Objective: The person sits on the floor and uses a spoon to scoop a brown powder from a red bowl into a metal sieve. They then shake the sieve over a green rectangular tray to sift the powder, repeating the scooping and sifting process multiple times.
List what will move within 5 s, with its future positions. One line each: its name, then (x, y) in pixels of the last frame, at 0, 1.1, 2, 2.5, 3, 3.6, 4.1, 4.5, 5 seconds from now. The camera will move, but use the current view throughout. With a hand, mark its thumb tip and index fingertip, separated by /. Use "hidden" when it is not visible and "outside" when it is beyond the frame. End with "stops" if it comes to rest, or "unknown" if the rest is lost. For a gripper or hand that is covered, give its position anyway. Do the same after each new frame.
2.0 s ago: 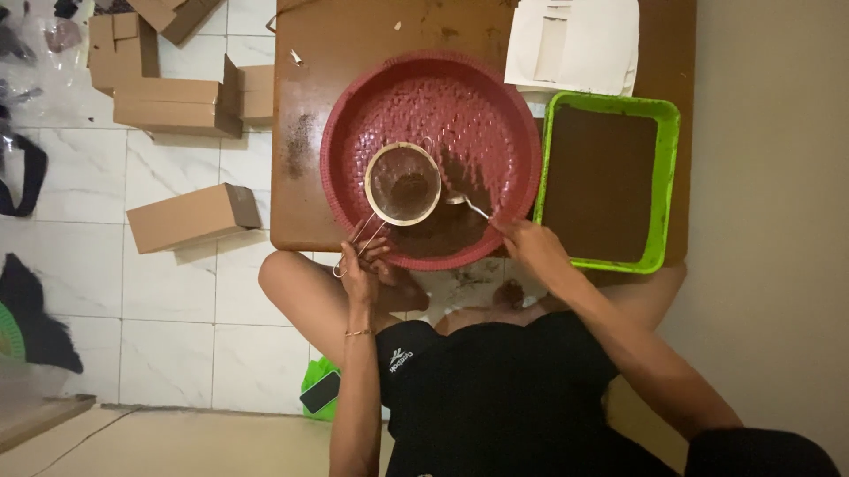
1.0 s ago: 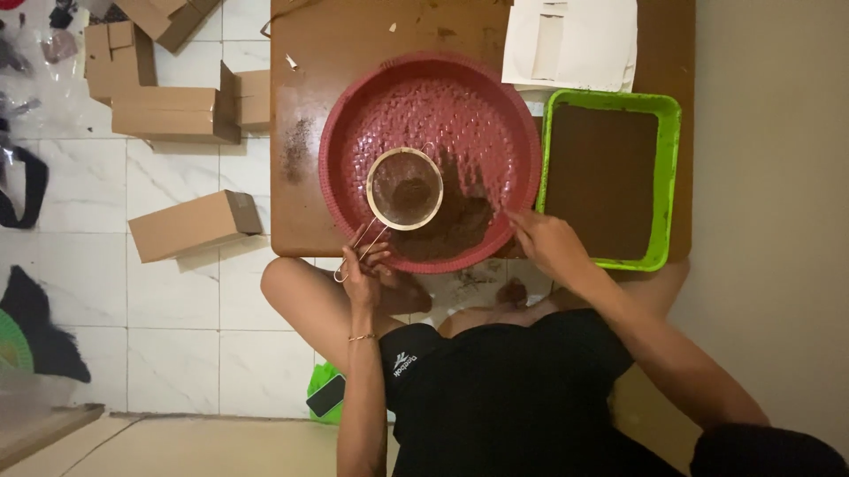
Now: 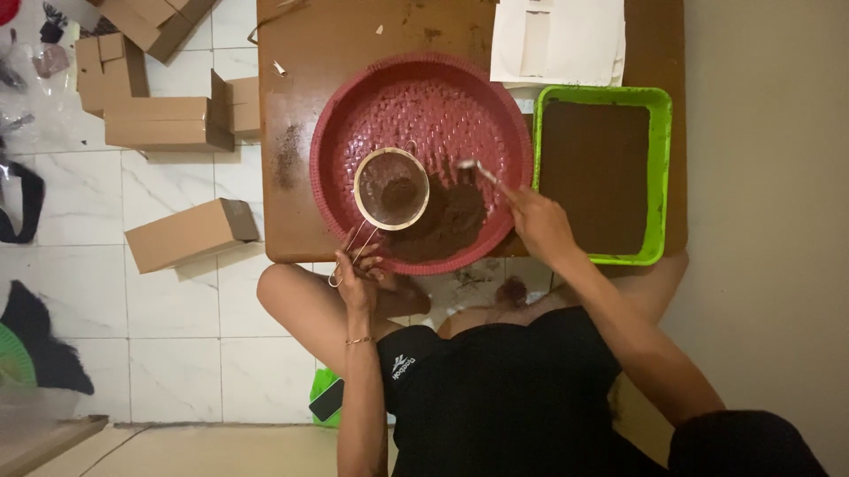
metal spoon: (484, 174) (492, 195) (495, 232) (491, 234) (509, 196) (485, 153) (487, 204) (488, 187) (483, 173)
right hand: (514, 205)/(501, 190) (525, 221)/(512, 208) (508, 250)/(503, 241) (516, 260)/(508, 252) (526, 222)/(522, 215) (503, 175)/(499, 170) (516, 231)/(508, 218) (502, 214)/(503, 222) (487, 200)/(496, 217)

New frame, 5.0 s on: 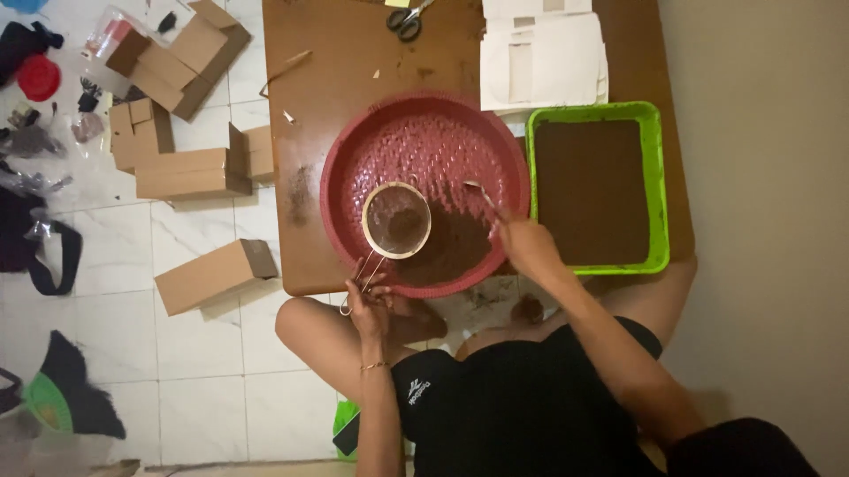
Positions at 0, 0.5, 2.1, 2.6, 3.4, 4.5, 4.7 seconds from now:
metal sieve: (397, 220) (398, 218) (372, 224) (380, 224) (421, 193) (606, 177) (617, 179)
metal spoon: (487, 199) (485, 207) (469, 231) stops
left hand: (343, 282)/(362, 268) (343, 279)/(360, 265) (329, 283)/(310, 305) (317, 284)/(341, 275) (335, 249)/(359, 239) (502, 161)/(525, 169) (513, 153)/(532, 165)
right hand: (492, 225)/(503, 241) (509, 226)/(501, 218) (577, 311)/(580, 296) (565, 311)/(571, 310) (559, 308)/(563, 309) (697, 175)/(711, 131) (710, 172)/(718, 129)

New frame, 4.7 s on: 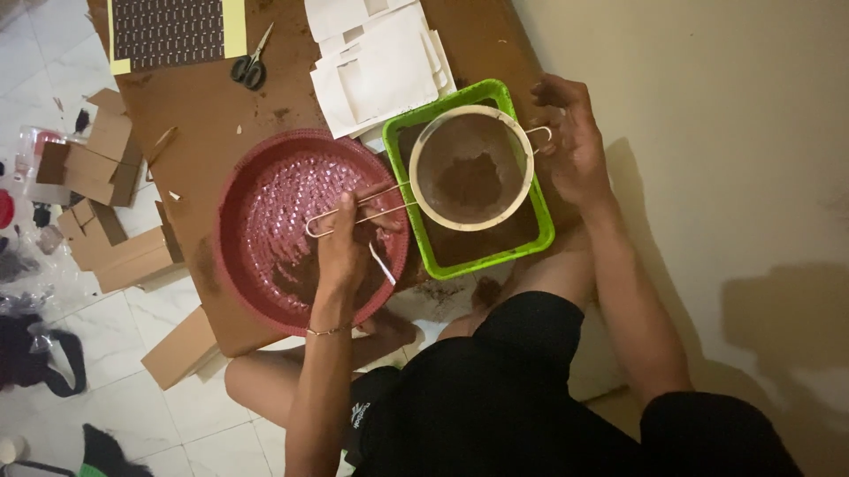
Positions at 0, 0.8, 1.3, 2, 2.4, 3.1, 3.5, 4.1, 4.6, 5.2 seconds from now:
metal sieve: (471, 168) (474, 154) (476, 155) (480, 149) (481, 142) (471, 119) (470, 110) (472, 99) (481, 117) (476, 116)
left hand: (345, 193)/(385, 186) (349, 175)/(387, 170) (348, 166)/(390, 163) (351, 163)/(389, 162) (347, 155)/(386, 154) (342, 142)/(383, 141) (346, 135)/(383, 133) (345, 128)/(384, 125) (346, 129)/(385, 127) (344, 139)/(386, 136)
right hand: (539, 139)/(542, 81) (543, 136)/(544, 68) (547, 132)/(545, 66) (546, 135)/(543, 65) (545, 120)/(543, 57) (524, 105)/(538, 44) (531, 94)/(536, 37) (540, 84)/(538, 30) (545, 77)/(537, 29) (552, 96)/(538, 43)

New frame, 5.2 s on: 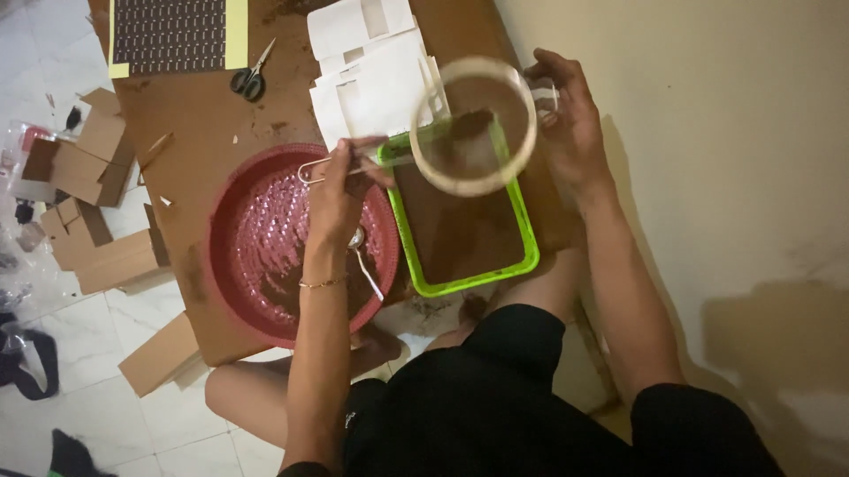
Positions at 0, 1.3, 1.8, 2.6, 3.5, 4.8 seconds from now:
metal sieve: (472, 126) (482, 162) (475, 149) (480, 180) (478, 178) (479, 190)
left hand: (343, 142)/(384, 141) (352, 162)/(393, 161) (353, 168)/(394, 165) (352, 171)/(389, 167) (351, 173)/(388, 167) (357, 183)/(394, 179)
right hand: (544, 110)/(533, 59) (548, 147)/(544, 97) (547, 162)/(539, 97) (553, 162)/(540, 93) (532, 164)/(537, 92) (527, 173)/(529, 113)

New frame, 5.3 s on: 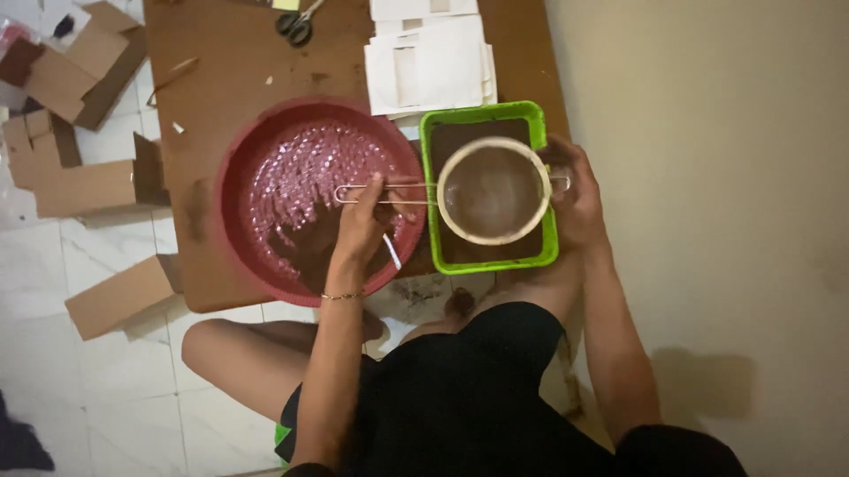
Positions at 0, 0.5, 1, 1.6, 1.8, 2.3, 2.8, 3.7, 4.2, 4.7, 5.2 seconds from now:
metal sieve: (494, 191) (352, 188) (269, 245) (278, 237) (275, 237) (280, 233) (285, 233) (280, 221) (289, 221) (289, 225) (306, 205)
metal spoon: (387, 242) (387, 242) (369, 228) (370, 233) (374, 249) (387, 241) (319, 240) (411, 235) (389, 221) stops
left hand: (372, 177)/(406, 175) (279, 245)/(301, 234) (224, 320)/(244, 296) (233, 305)/(252, 297) (226, 300)/(247, 293) (230, 298)/(262, 294) (238, 297)/(264, 282) (228, 287)/(250, 286) (226, 278)/(255, 275) (226, 281)/(258, 283) (241, 261)/(276, 265)
right hand: (550, 187)/(550, 138) (459, 264)/(462, 241) (378, 256)/(397, 241) (384, 251)/(400, 237) (389, 270)/(402, 256) (405, 264)/(409, 260) (345, 255)/(342, 251) (419, 265)/(430, 242) (388, 283)/(421, 257) (400, 289)/(427, 270) (434, 300)/(441, 289)

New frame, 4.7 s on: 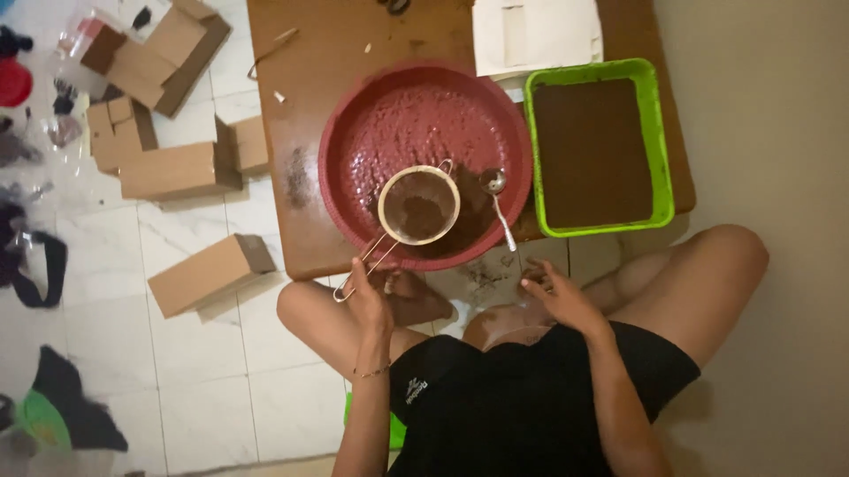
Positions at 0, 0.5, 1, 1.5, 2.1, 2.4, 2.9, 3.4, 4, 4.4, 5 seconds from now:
metal sieve: (419, 205) (434, 186) (488, 158) (595, 147) (627, 160) (631, 172) (638, 164) (643, 167) (579, 166) (597, 166) (594, 186)
left hand: (353, 259)/(382, 263) (364, 240)/(398, 247) (426, 219)/(443, 211) (501, 190)/(521, 182) (531, 184)/(561, 199) (536, 192)/(567, 217) (554, 209)/(571, 193) (552, 196)/(591, 213) (497, 206)/(519, 198) (510, 199)/(541, 212) (506, 204)/(532, 205)
right hand: (517, 279)/(534, 262) (522, 295)/(523, 285) (524, 287)/(524, 274) (671, 178)/(664, 153) (705, 143)/(700, 106) (692, 159)/(675, 122) (723, 142)/(684, 122) (701, 148)/(680, 129) (730, 133)/(705, 137) (642, 163)/(655, 155) (641, 155)/(618, 156)

